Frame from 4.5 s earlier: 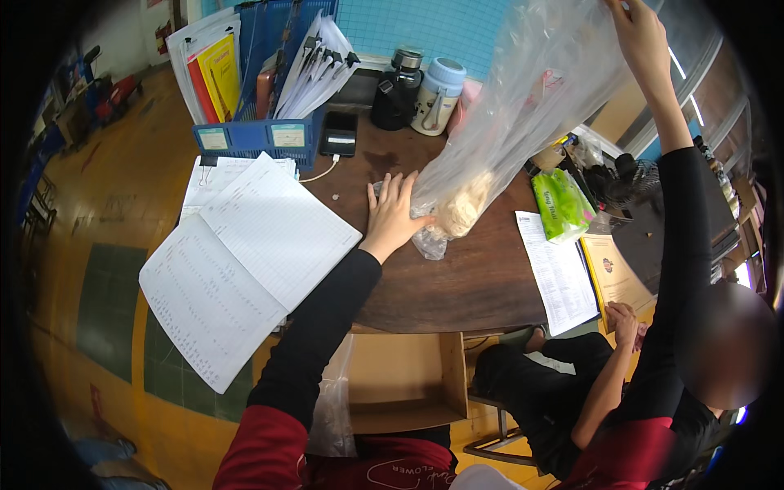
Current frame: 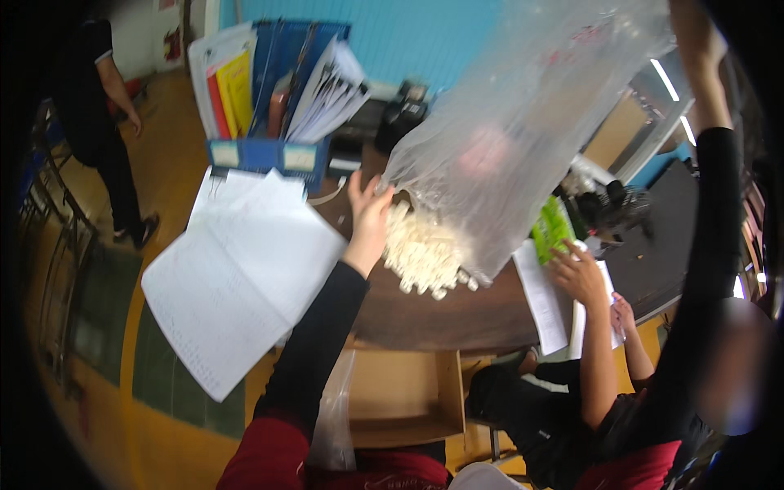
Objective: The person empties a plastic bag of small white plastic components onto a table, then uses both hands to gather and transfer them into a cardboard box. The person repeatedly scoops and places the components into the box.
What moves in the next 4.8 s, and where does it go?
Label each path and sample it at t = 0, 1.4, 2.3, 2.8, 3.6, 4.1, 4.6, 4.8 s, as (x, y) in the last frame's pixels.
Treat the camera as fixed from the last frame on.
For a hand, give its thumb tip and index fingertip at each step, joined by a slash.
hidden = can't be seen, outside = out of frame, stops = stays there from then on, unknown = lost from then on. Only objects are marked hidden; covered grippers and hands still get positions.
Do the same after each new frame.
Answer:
large clear plastic bag: (521, 129) (460, 78) (350, 93) (470, 139) (374, 274) (233, 19) (263, 57) (264, 63)
left hand: (389, 188)/(360, 169) outside unknown
right hand: outside (663, 6)/outside outside (589, 92)/(599, 62) (326, 323)/(337, 262) (379, 335)/(388, 296) (433, 342)/(447, 315) (434, 345)/(435, 335)

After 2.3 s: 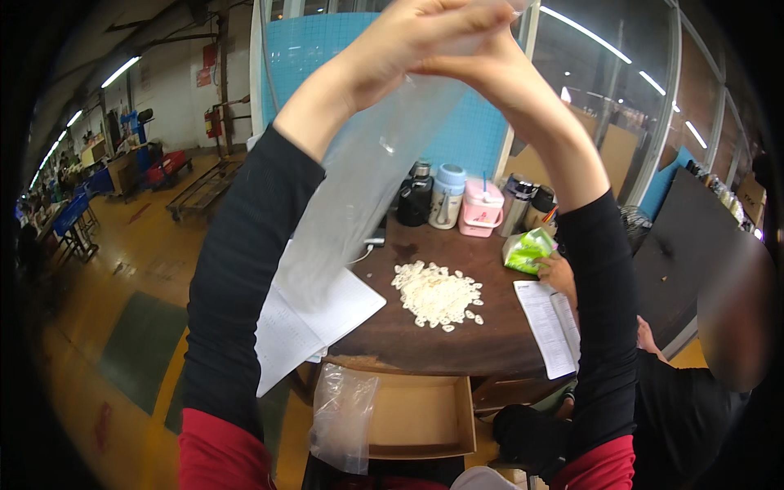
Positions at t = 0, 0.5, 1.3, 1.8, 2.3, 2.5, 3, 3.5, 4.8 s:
large clear plastic bag: (361, 178) (436, 195) (393, 309) (281, 125) (300, 149) (301, 154) (298, 179) stops
open white notebook: (312, 321) (312, 321) (312, 321) (312, 321) (312, 321) (312, 321) (312, 321) (289, 306) (267, 315)
clear zip bag of cream-colored parts: (343, 416) (343, 416) (343, 416) (343, 416) (343, 416) (343, 416) (343, 416) (343, 416) (288, 262)
shallow cardboard box: (408, 414) (408, 414) (408, 414) (408, 414) (408, 414) (408, 414) (408, 414) (408, 414) (388, 422)
left hand: (421, 45)/outside (367, 270)/(365, 245) (340, 352)/(312, 278) (261, 149)/(250, 116) (302, 169)/(299, 166) (297, 175)/(298, 178) (239, 324)/(220, 293) (228, 361)/(233, 363) (265, 212)/(273, 204)
right hand: (519, 59)/(523, 45) (518, 140)/(524, 113) (355, 353)/(365, 304) (397, 358)/(402, 325) (454, 379)/(467, 357) (452, 378)/(451, 368) (447, 369)/(444, 365) (439, 400)/(436, 399) (468, 413)/(474, 389)

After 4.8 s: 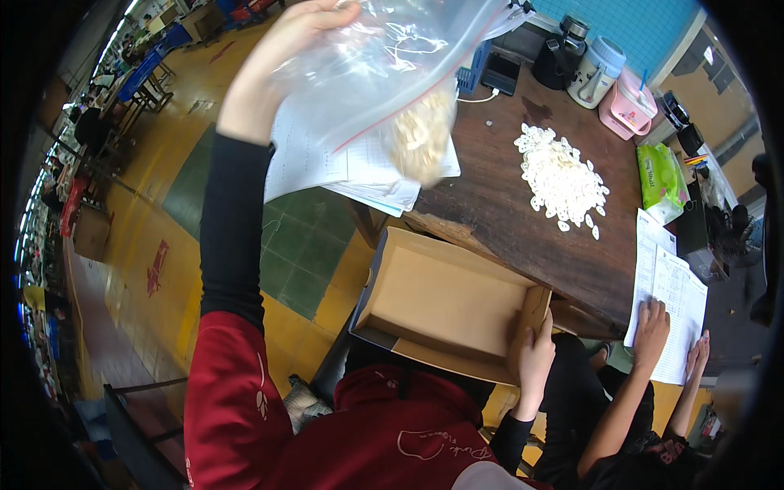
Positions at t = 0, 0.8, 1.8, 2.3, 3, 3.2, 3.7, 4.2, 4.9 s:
shallow cardboard box: (450, 306) (470, 294) stops
left hand: (362, 12)/(376, 8) (370, 284)/(360, 257) (520, 211)/(533, 177) (495, 381)/(499, 367) (332, 256)/(329, 260) (312, 262)/(314, 265) (342, 258)/(339, 260) (377, 241)/(373, 242) (335, 239)/(336, 243)
right hand: (531, 329)/(549, 306) (586, 322)/(583, 306) (542, 271)/(559, 232) (487, 293)/(486, 283) (269, 209)/(265, 210) (300, 253)/(305, 254) (319, 239)/(319, 237) (360, 243)/(357, 240) (303, 277)/(306, 276)

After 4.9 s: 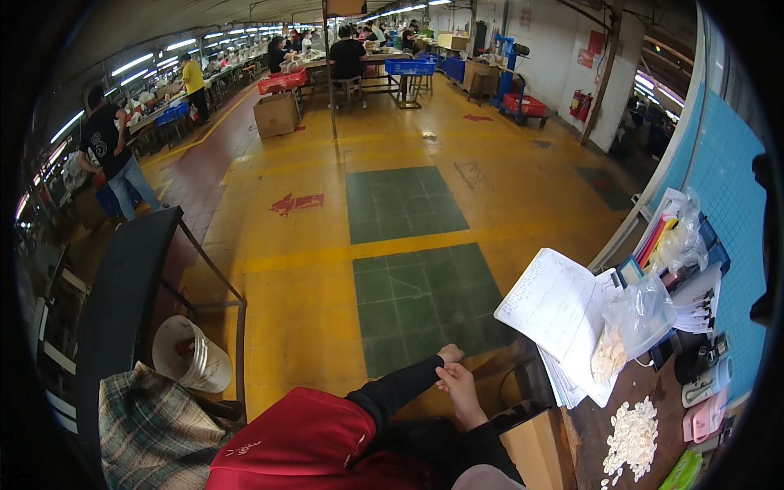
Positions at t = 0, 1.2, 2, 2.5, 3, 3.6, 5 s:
left hand: (463, 356)/(457, 358) (578, 472)/(591, 468) (577, 467)/(590, 463) (574, 457)/(586, 464) (564, 459)/(577, 470) (567, 466)/(594, 457) (559, 463)/(582, 459)
right hand: (437, 368)/(437, 368) outside/(592, 488) outside/(587, 487) outside/(580, 480) outside outside/(551, 486) outside/(563, 484)

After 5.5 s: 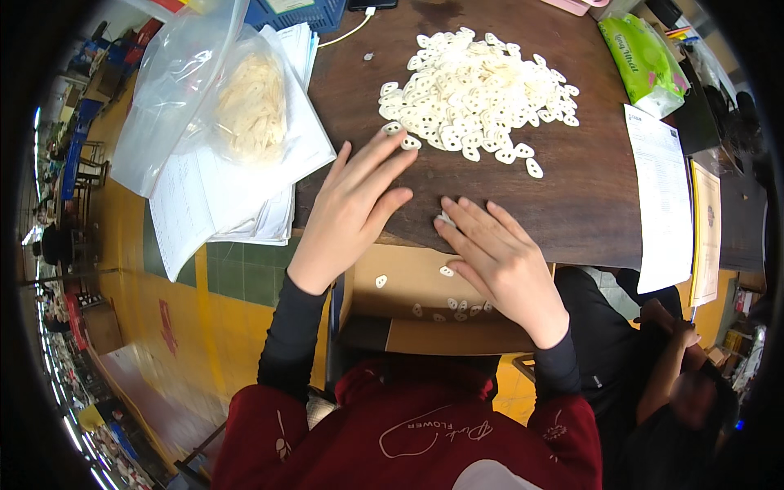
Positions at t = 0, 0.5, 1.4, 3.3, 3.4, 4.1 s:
left hand: (410, 196)/(412, 149) (435, 226)/(436, 158) (430, 243)/(455, 195) (413, 214)/(418, 167) (411, 212)/(416, 167) (394, 194)/(398, 153)
right hand: (453, 267)/(441, 221) (447, 246)/(442, 197) (487, 244)/(483, 201) (462, 301)/(450, 261) (459, 288)/(449, 245) (442, 277)/(425, 234)

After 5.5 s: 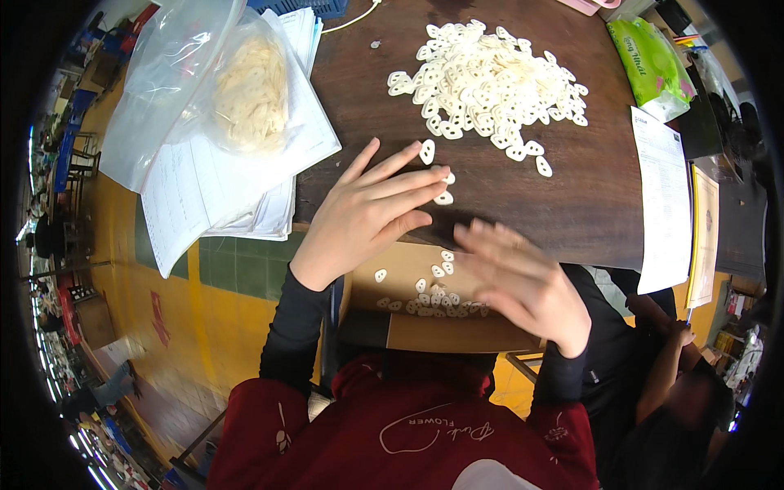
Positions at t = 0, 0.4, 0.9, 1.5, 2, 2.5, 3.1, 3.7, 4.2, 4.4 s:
left hand: (426, 218)/(441, 183) (434, 184)/(438, 135) (443, 220)/(444, 152) (423, 185)/(450, 131) (445, 147)/(440, 94) (440, 215)/(456, 163) (433, 209)/(447, 162) (452, 204)/(458, 151) (441, 193)/(438, 145) (431, 196)/(440, 150)
right hand: (473, 296)/(455, 248) (454, 281)/(438, 237) (465, 220)/(461, 173) (466, 296)/(458, 235) (456, 340)/(438, 285) (465, 231)/(462, 183) (467, 282)/(458, 236) (471, 313)/(455, 265) (461, 319)/(442, 272) (455, 263)/(447, 209)

